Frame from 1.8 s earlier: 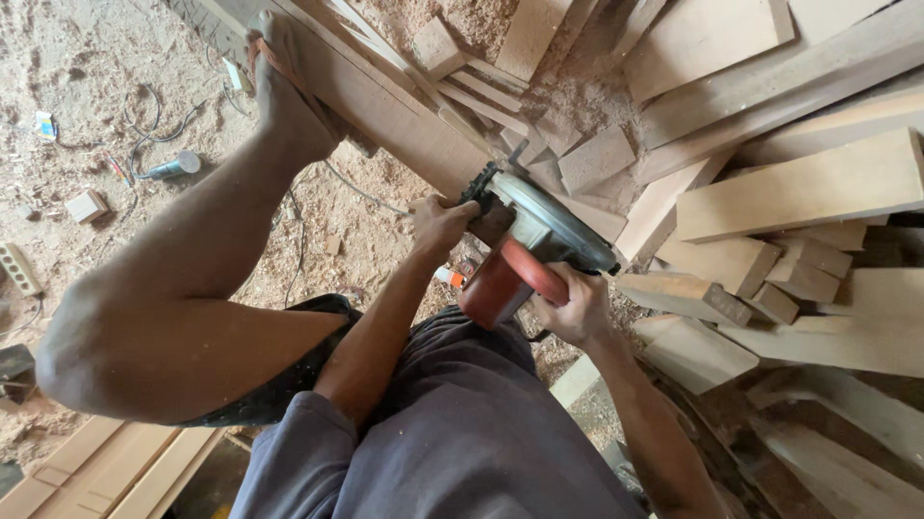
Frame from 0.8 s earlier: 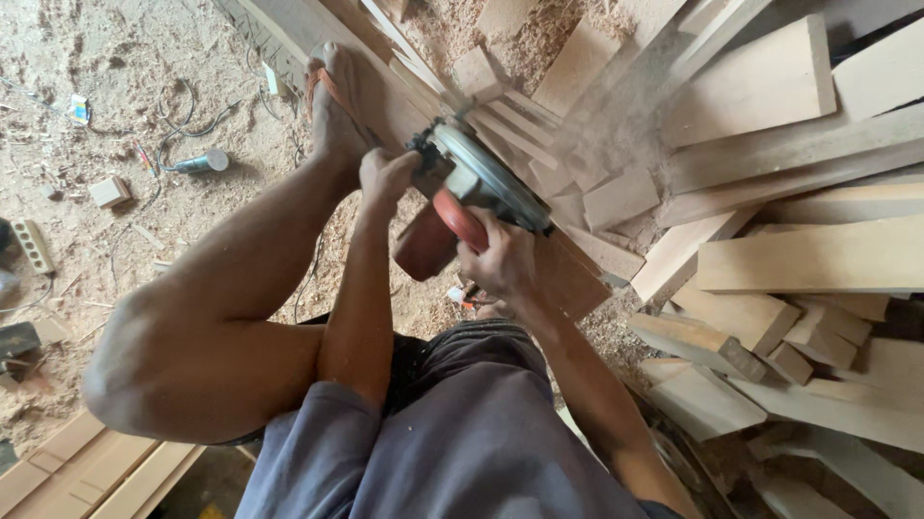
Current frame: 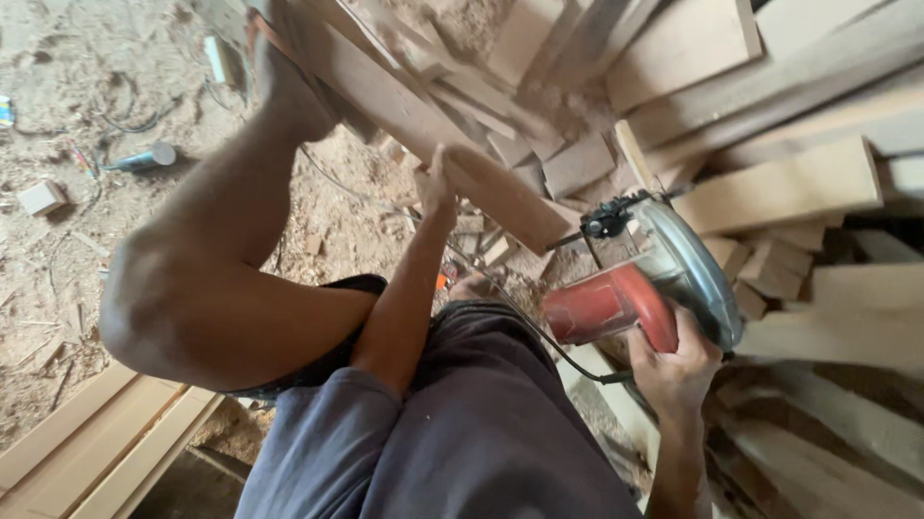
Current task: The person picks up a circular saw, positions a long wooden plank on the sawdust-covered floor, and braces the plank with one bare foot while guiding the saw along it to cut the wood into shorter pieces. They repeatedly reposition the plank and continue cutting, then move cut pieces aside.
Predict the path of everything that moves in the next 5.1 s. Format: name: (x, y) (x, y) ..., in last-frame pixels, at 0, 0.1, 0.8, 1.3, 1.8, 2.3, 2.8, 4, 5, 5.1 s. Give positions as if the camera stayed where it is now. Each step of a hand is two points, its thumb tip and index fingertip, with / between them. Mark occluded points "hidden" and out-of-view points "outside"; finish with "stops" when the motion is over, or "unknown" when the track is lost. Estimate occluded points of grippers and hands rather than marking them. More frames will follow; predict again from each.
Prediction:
red and silver circular saw: (653, 285) (650, 302) (584, 290) (577, 283) (548, 254) (511, 224) (464, 185) (554, 238) (456, 163) (446, 155)
left hand: (442, 145)/(432, 157) (449, 162)/(433, 174) (522, 244)/(498, 227) (518, 240)/(502, 233) (487, 219)/(476, 217) (452, 189)/(444, 189) (408, 152)/(404, 151) (489, 205)/(482, 202) (397, 135)/(392, 132) (385, 129)/(382, 124)
right hand: (635, 320)/(654, 297) (637, 340)/(655, 315) (588, 331)/(596, 314) (583, 323)/(591, 309) (555, 293)/(562, 281) (516, 259)/(522, 249) (466, 217)/(470, 203) (559, 279)/(564, 263) (457, 198)/(462, 182) (446, 186)/(450, 169)

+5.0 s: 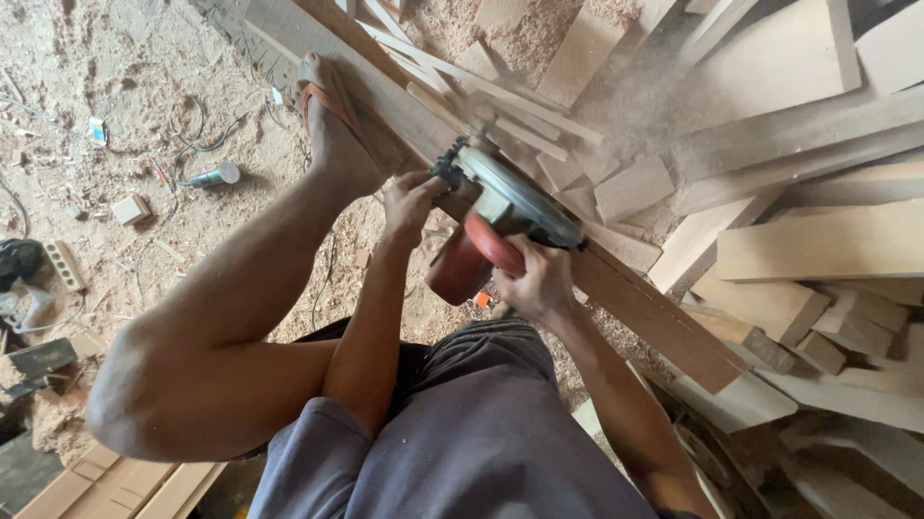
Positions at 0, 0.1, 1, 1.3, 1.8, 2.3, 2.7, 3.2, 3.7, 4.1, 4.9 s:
red and silver circular saw: (500, 216) (490, 209) (595, 283) (742, 354) (783, 397) (764, 415) (688, 416) (659, 365) (643, 350) (614, 325) (531, 254)
long wooden plank: (469, 202) (469, 202) (473, 181) (483, 129) (545, 101) (430, 153) (468, 176) stops
left hand: (441, 182)/(437, 176) (430, 176)/(428, 168) (460, 148)/(464, 155) (514, 130)/(498, 103) (551, 71)/(634, 35) (493, 180)/(545, 160) (504, 235)/(484, 216) (588, 304)/(562, 280) (576, 298)/(558, 288) (545, 277)/(536, 273) (472, 214)/(466, 210)
right hand: (499, 262)/(504, 247) (488, 250)/(492, 235) (576, 315)/(583, 271) (709, 369)/(748, 336) (764, 416)/(797, 391) (741, 442)/(779, 413) (677, 448)/(693, 416) (659, 417)/(672, 401) (648, 399)/(657, 385) (617, 373)/(625, 363) (532, 297)/(537, 287)

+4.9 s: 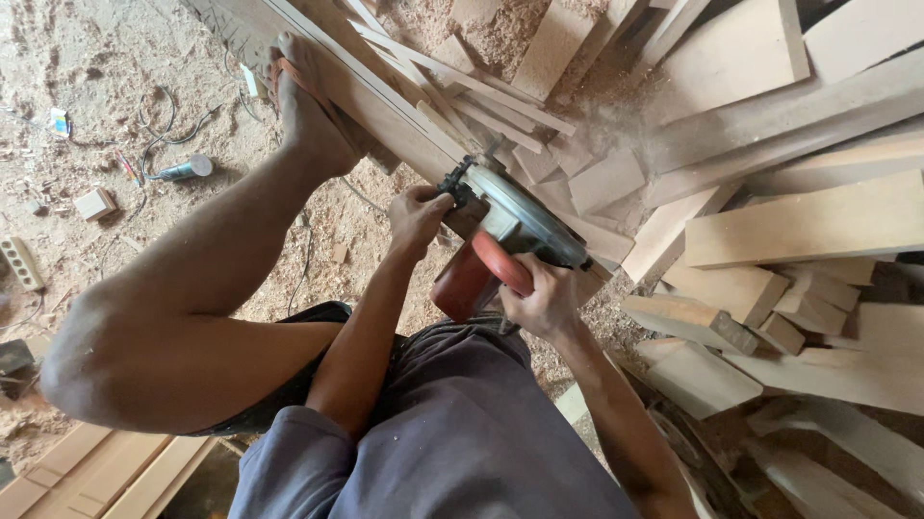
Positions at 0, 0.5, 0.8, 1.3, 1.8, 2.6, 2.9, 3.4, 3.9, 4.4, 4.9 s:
red and silver circular saw: (507, 235) (461, 194) (427, 171) (586, 222) (652, 349) (617, 343) (614, 340) (588, 320) (551, 282) (508, 246) (459, 211)
long wooden plank: (401, 130) (401, 130) (401, 130) (369, 115) (433, 156) stops
left hand: (449, 198)/(443, 195) (405, 159)/(401, 156) (380, 131)/(380, 128) (396, 132)/(401, 140) (490, 226)/(487, 235) (552, 297)/(534, 269) (549, 294)/(535, 273) (526, 275)/(522, 258) (490, 245)/(487, 230) (449, 211)/(451, 200) (405, 178)/(409, 168)
right hand: (507, 275)/(512, 265) (458, 235)/(462, 221) (428, 211)/(429, 186) (576, 261)/(585, 239) (643, 387)/(659, 365) (621, 394)/(628, 381) (619, 388)/(627, 376) (592, 365)/(601, 357) (552, 329)/(559, 318) (506, 288)/(512, 277) (451, 255)/(455, 242)

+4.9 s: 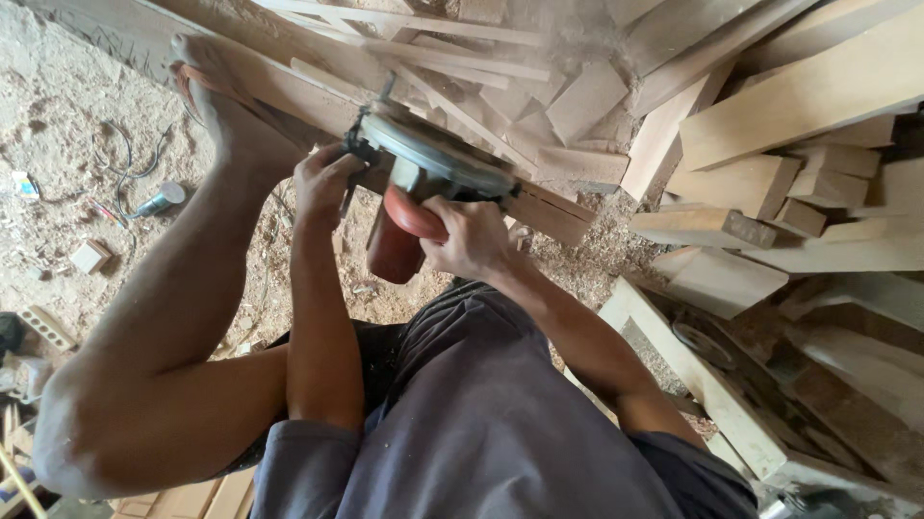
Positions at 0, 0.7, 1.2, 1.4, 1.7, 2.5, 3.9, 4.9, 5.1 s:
red and silver circular saw: (424, 179) (511, 195) (548, 216) (524, 211) (486, 196) (399, 158) (774, 276) (650, 266) (652, 249)
left hand: (360, 158)/(362, 145) (435, 173)/(436, 157) (474, 193)/(465, 181) (451, 189)/(441, 175) (416, 177)/(412, 162) (333, 144)/(335, 132) outside (563, 215)/(532, 182) (566, 211)/(530, 187)
right hand: (426, 229)/(426, 215) (512, 252)/(508, 229) (559, 270)/(562, 251) (532, 262)/(537, 242) (493, 243)/(496, 228) (399, 212)/(400, 194) (755, 302)/(790, 268) (647, 316)/(652, 281) (666, 301)/(657, 267)

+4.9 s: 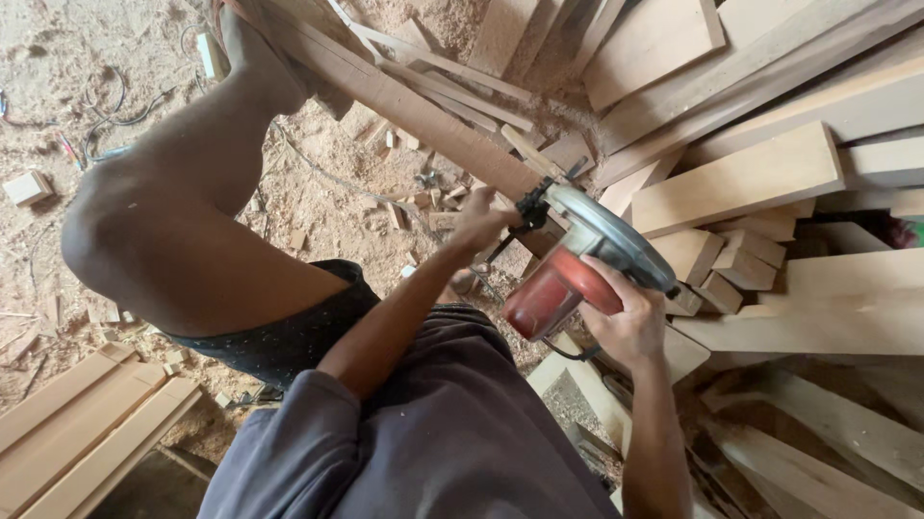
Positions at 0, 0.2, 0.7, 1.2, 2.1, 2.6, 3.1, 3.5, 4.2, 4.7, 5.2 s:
red and silver circular saw: (589, 262) (593, 252) (585, 253) (562, 239) (506, 209) (470, 180) (425, 152) (398, 134) (579, 213) (612, 270) (609, 264)
narrow wooden strip: hidden hidden hidden hidden hidden hidden hidden hidden (369, 63) outside outside
left hand: (524, 213)/(503, 187) (527, 215)/(500, 193) (521, 218)/(495, 197) (499, 210)/(492, 203) (444, 179)/(439, 175) (410, 157)/(409, 153) (369, 129)/(365, 122) (339, 111)/(341, 108) (463, 120)/(453, 123) outside (420, 19)/(421, 20)
right hand: (579, 293)/(588, 256) (598, 288)/(595, 252) (597, 290)/(604, 276) (571, 274)/(578, 262) (509, 236)/(517, 223) (470, 209)/(476, 195) (424, 179)/(427, 163) (393, 159)/(394, 139) (562, 244)/(577, 221) (577, 300)/(594, 272) (572, 307)/(586, 277)

